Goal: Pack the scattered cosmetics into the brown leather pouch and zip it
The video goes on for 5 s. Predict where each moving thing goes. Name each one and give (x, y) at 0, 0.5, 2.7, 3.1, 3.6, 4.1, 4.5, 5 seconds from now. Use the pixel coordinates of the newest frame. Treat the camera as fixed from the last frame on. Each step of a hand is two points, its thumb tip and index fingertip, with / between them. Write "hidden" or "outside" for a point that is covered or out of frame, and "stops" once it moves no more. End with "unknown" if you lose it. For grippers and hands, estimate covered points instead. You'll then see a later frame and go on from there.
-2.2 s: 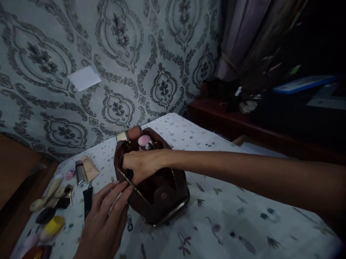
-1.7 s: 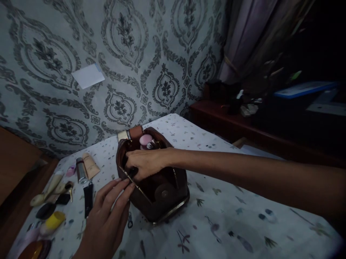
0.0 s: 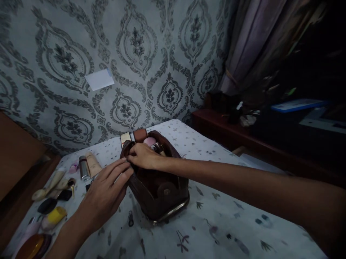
left hand: (124, 181)/(134, 172) (124, 180)/(132, 165) (121, 174)/(131, 162) (120, 175)/(132, 161) (121, 175)/(132, 161) (121, 175)/(132, 160) (120, 175)/(133, 159) (117, 192)/(124, 168)
right hand: (129, 157)/(129, 161) (134, 166)/(129, 164) (135, 156)/(135, 153) (140, 141)/(135, 139) (139, 153)/(136, 150) (141, 157)/(138, 154) (139, 146)/(138, 147) (146, 180)/(140, 182)

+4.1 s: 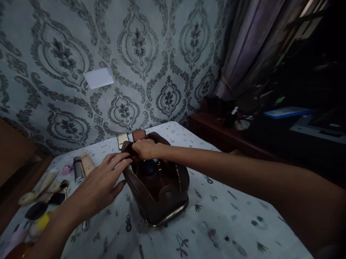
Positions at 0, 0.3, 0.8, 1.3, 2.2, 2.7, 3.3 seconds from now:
black cosmetic tube: (85, 224) (85, 224) (85, 224) (68, 210) (64, 231) (82, 247) (164, 159)
left hand: (120, 176)/(133, 162) (119, 176)/(133, 161) (116, 195)/(124, 170) (76, 225)/(75, 224) (58, 257)/(78, 234) outside/(93, 242) (120, 240)/(130, 226)
right hand: (140, 158)/(136, 155) (139, 147)/(138, 148) (149, 182)/(143, 185) unknown

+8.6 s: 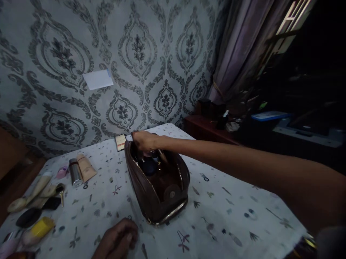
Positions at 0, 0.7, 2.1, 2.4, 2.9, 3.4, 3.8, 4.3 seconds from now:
left hand: (133, 229)/(137, 237) (118, 209)/(123, 214) (134, 148)/(144, 146) (136, 148)/(139, 146) (137, 147)/(142, 142) (140, 138)/(137, 140) (138, 143)/(139, 141) (139, 143)/(142, 142)
right hand: (142, 151)/(138, 148) (165, 151)/(163, 152) (178, 151)/(177, 150) (177, 151)/(179, 150) (176, 139)/(173, 143) unknown

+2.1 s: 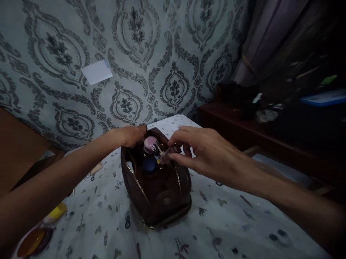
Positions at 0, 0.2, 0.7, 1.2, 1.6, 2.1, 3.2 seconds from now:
left hand: (131, 145)/(142, 142) (133, 145)/(137, 143) (134, 144)/(141, 139) (135, 135)/(133, 137) (134, 140)/(136, 138) (134, 140)/(139, 138) (154, 171)/(150, 162)
right hand: (171, 152)/(171, 151) (169, 153)/(172, 152) (166, 139)/(164, 144) unknown

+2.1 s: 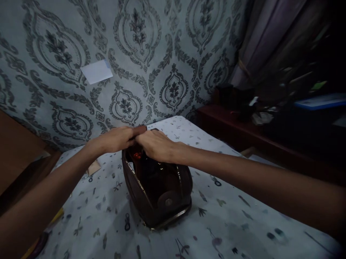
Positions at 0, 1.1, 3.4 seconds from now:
black cosmetic tube: hidden (172, 122) (154, 149)
left hand: (135, 141)/(140, 139) (155, 172)/(151, 163) (140, 158)/(141, 160)
right hand: (147, 149)/(142, 150) (181, 107)/(176, 112) (152, 116)/(153, 113)

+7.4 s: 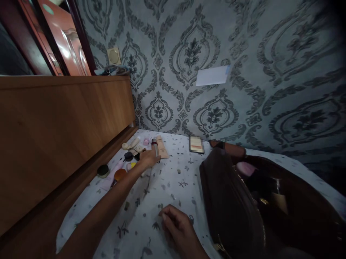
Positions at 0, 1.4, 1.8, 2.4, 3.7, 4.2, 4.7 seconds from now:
cream tube with white cap: (135, 143) (151, 161) (187, 159) (270, 154) (240, 175) (245, 175) (301, 188)
left hand: (157, 156)/(154, 151) (146, 151)/(140, 159) unknown
right hand: (161, 212)/(164, 224) (180, 202)/(169, 194) (191, 238)/(176, 219) (176, 254)/(168, 235) (178, 251)/(168, 236) (174, 247)/(168, 237) (183, 251)/(172, 242)

